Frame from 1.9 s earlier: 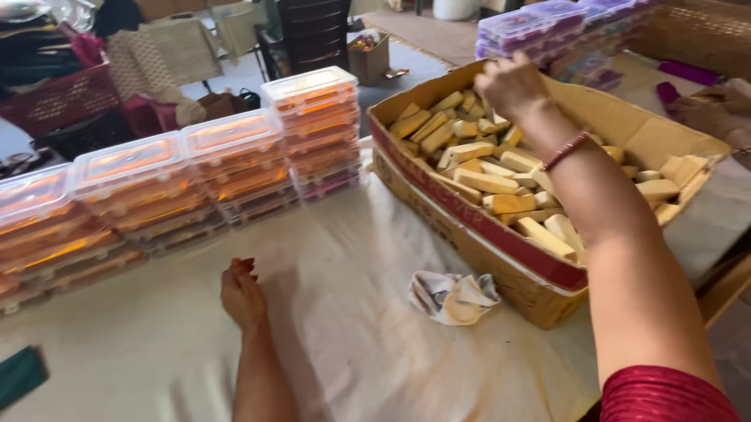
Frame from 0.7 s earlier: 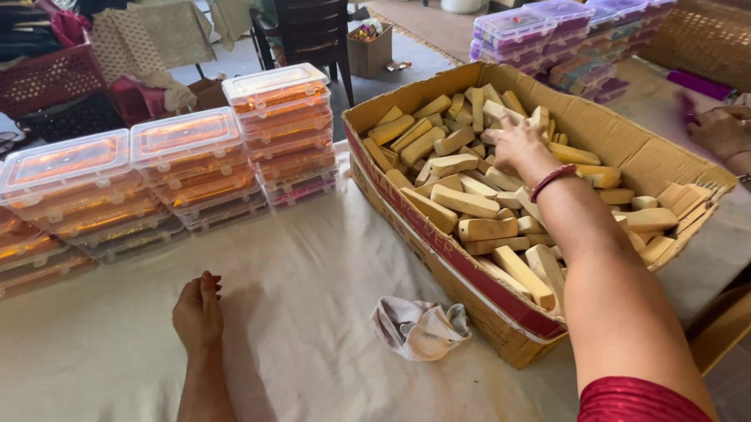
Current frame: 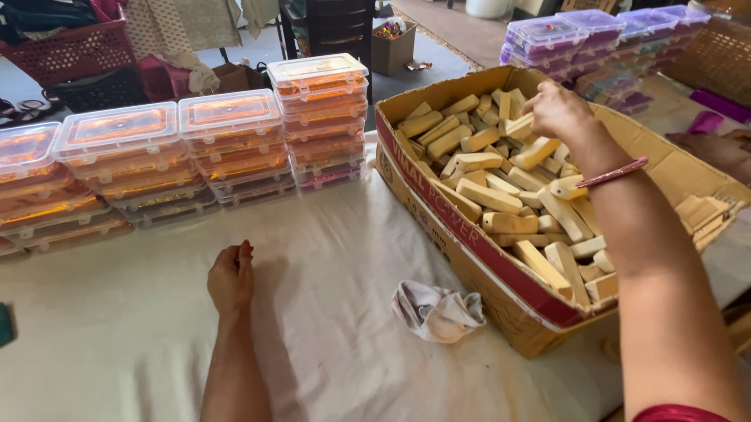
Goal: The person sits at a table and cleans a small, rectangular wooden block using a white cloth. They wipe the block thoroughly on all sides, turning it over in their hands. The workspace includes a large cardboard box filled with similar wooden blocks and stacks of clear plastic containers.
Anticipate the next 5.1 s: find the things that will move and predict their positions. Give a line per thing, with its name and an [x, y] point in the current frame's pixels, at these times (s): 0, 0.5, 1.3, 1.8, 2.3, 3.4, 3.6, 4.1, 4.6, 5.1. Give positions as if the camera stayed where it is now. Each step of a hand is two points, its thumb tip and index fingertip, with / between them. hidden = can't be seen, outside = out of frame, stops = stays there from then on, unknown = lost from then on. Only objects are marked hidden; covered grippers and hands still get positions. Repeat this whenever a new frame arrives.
white cloth: [438, 312] [438, 312] [361, 228] [274, 256] [255, 274] [286, 249] [248, 292] [249, 292] [278, 268] [281, 271]
small rectangular wooden block: [520, 124] [130, 345] [138, 307] [182, 316] [218, 350] [200, 350] [156, 344] [177, 337] [171, 363] [189, 355]
small rectangular wooden block: hidden [277, 234] [265, 294] stops
left hand: [246, 244]/[248, 253] [242, 234]/[236, 212] [234, 247]/[223, 232] [223, 267]/[232, 249] [234, 280]/[275, 270] [262, 286]/[266, 265] [234, 285]/[231, 261] [233, 286]/[253, 268] [243, 289]/[245, 265] [262, 289]/[258, 275]
right hand: [541, 125]/[521, 115] [310, 216]/[283, 198] [358, 255]/[359, 217] [278, 268]/[256, 260] [261, 306]/[247, 279] [286, 276]/[281, 256] [258, 313]/[248, 304] [252, 333]/[243, 321] [283, 289]/[274, 277] [284, 287]/[276, 276]

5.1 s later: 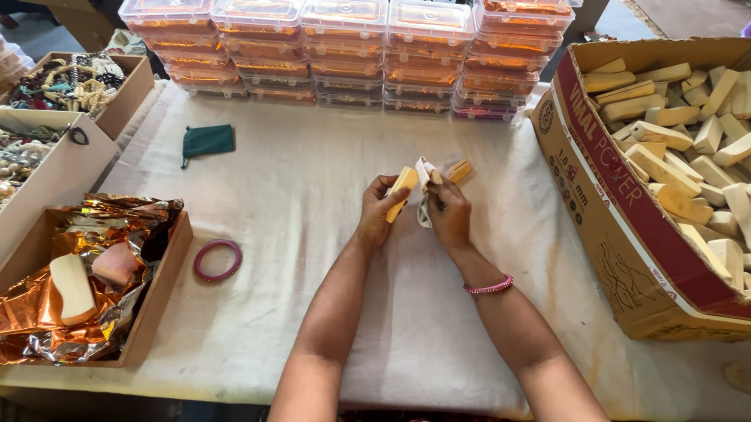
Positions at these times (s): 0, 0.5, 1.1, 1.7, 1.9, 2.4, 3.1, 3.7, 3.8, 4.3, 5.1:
white cloth: [426, 182] [412, 181] [458, 159] [451, 191] [464, 191] [467, 180] [436, 203] [403, 216] [415, 203] [414, 216] [422, 191]
small rectangular wooden block: [400, 193] [402, 205] [396, 175] [377, 211] stops
small rectangular wooden block: [458, 172] [458, 172] [444, 178] [430, 183] [428, 184] [429, 208] [404, 191] [409, 186] [410, 187] [415, 191] [406, 215]
left hand: [405, 191]/[403, 179] [402, 189]/[411, 174] [404, 184]/[401, 168] [435, 217]/[434, 183] [441, 222]/[443, 191] [428, 209]/[423, 173] [399, 180]/[402, 165] [397, 183]/[408, 170] [402, 186]/[416, 179] [405, 185]/[414, 173] [382, 180]/[420, 179]
right hand: [431, 193]/[428, 181] [423, 202]/[420, 184] [442, 181]/[459, 154] [448, 194]/[451, 193] [461, 184]/[471, 173] [476, 173]/[475, 172] [446, 195]/[448, 184] [397, 230]/[401, 216] [407, 222]/[402, 209] [418, 211]/[417, 194] [421, 202]/[421, 188]

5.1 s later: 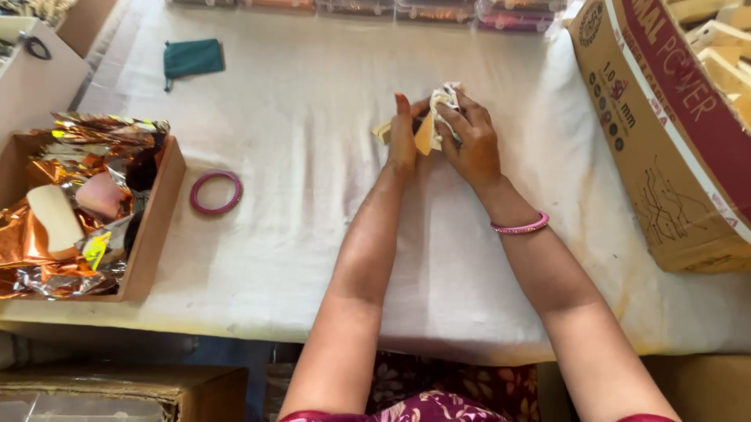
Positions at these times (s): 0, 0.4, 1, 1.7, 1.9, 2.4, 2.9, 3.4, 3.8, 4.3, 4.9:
white cloth: [444, 108] [456, 121] [459, 133] [478, 108] [507, 107] [479, 105] [487, 137] [481, 96] [441, 114] [446, 106] [426, 119]
small rectangular wooden block: [425, 134] [446, 160] [487, 210] [484, 201] [492, 167] [496, 185] [483, 161] [525, 201] [558, 183] [488, 136] [532, 180]
left hand: [397, 95]/[439, 96] [419, 89]/[451, 93] [400, 120]/[451, 115] [433, 109]/[461, 113] [447, 106]/[454, 91] [443, 100]/[459, 88] [436, 100]/[442, 87] [445, 107]/[462, 92] [405, 88]/[444, 73] [422, 98]/[430, 84] [391, 84]/[431, 81]
right hand: [441, 121]/[443, 104] [438, 150]/[437, 133] [461, 151]/[460, 127] [453, 136]/[464, 124] [514, 102]/[527, 88] [476, 118]/[494, 94] [520, 127]/[523, 104] [469, 127]/[475, 100] [453, 147]/[430, 121] [454, 136]/[456, 106] [442, 153]/[418, 136]

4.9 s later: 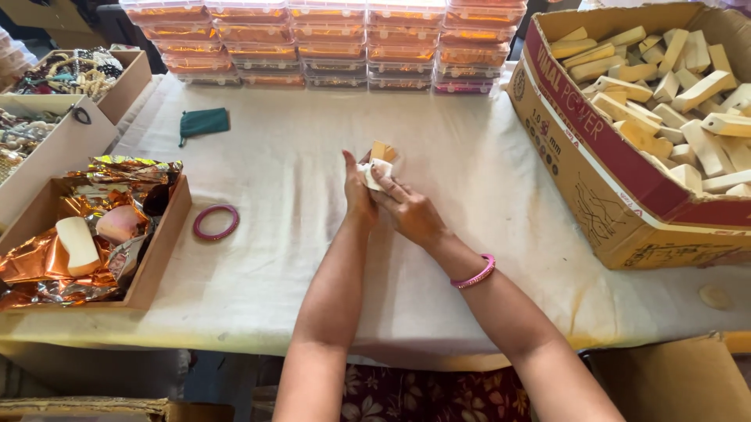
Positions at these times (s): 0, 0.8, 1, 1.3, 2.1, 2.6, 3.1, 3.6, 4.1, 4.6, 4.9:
white cloth: [377, 173] [423, 150] [390, 159] [424, 162] [385, 171] [389, 176] [384, 172] [389, 176] [407, 180] [406, 162] [420, 147]
small rectangular wooden block: [367, 167] [367, 167] [367, 167] [368, 168] [399, 158] [382, 152] [372, 151] [393, 155] [373, 161] [378, 171] [400, 185]
small rectangular wooden block: [380, 155] [396, 178] [360, 165] [390, 181] stops
left hand: [347, 150]/[380, 147] [397, 163]/[403, 155] [368, 153]/[376, 139] [395, 170]/[393, 153] [383, 165]/[396, 153] [370, 155]/[389, 147] [373, 158]/[379, 142] [378, 162]/[396, 155] [382, 164]/[373, 150] [380, 166]/[374, 149] [392, 164]/[409, 159]
right hand: [394, 200]/[372, 187] [430, 173]/[421, 149] [393, 191]/[388, 171] [426, 177]/[421, 156] [394, 200]/[382, 181] [391, 200]/[379, 186] [390, 199]/[376, 185] [395, 198]/[380, 187] [414, 193]/[397, 179] [422, 183]/[410, 163] [421, 179]/[408, 157]

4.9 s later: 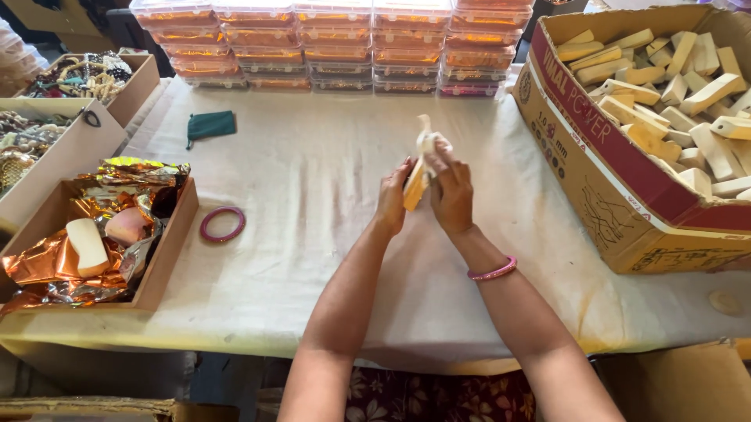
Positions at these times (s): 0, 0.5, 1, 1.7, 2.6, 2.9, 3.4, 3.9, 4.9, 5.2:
white cloth: [431, 145] [439, 143] [422, 156] [393, 178] [427, 186] [425, 189] [415, 191] [410, 171] [421, 158] [395, 185]
small rectangular wooden block: [414, 183] [410, 159] [413, 172] [373, 154] [413, 183] [414, 185] [393, 169] [409, 152] [409, 176] [390, 160]
left hand: [401, 162]/[418, 158] [415, 167]/[411, 147] [415, 182]/[412, 161] [367, 152]/[376, 148] [404, 169]/[398, 155] [411, 171]/[405, 165] [400, 164]/[380, 150] [393, 161]/[410, 156] [408, 165]/[421, 165] [372, 159]/[396, 160]
right hand: [430, 178]/[419, 156] [442, 167]/[435, 148] [434, 181]/[422, 162] [399, 201]/[384, 185] [435, 196]/[423, 183] [432, 193]/[421, 179] [418, 192]/[407, 177] [405, 199]/[399, 175] [423, 178]/[420, 160] [398, 210]/[384, 193]

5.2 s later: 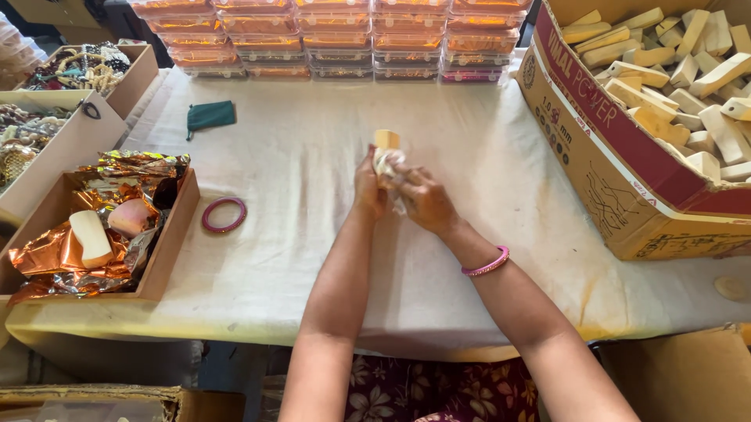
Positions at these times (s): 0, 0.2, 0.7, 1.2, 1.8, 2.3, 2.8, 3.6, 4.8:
white cloth: [392, 170] [431, 138] [435, 133] [454, 143] [452, 149] [435, 147] [406, 160] [403, 151] [390, 160]
small rectangular wooden block: [386, 145] [407, 162] [421, 170] [426, 164] [376, 183] [376, 183] hidden hidden hidden
small rectangular wooden block: [406, 172] [406, 172] [406, 172] [406, 172] [443, 161] [457, 131] [409, 129] [404, 128] [381, 138]
left hand: [369, 145]/[393, 145] [409, 152]/[417, 154] [413, 157]/[421, 148] [421, 157]/[425, 149] [428, 178]/[424, 156] [430, 159]/[417, 133] [387, 140]/[394, 136] [366, 138]/[403, 130] [355, 139]/[390, 132]
right hand: [396, 196]/[381, 179] [429, 161]/[424, 140] [432, 155]/[433, 139] [451, 146]/[451, 132] [454, 143]/[462, 132] [435, 159]/[435, 136] [403, 170]/[401, 155] [402, 175]/[400, 162] [387, 192]/[382, 180]

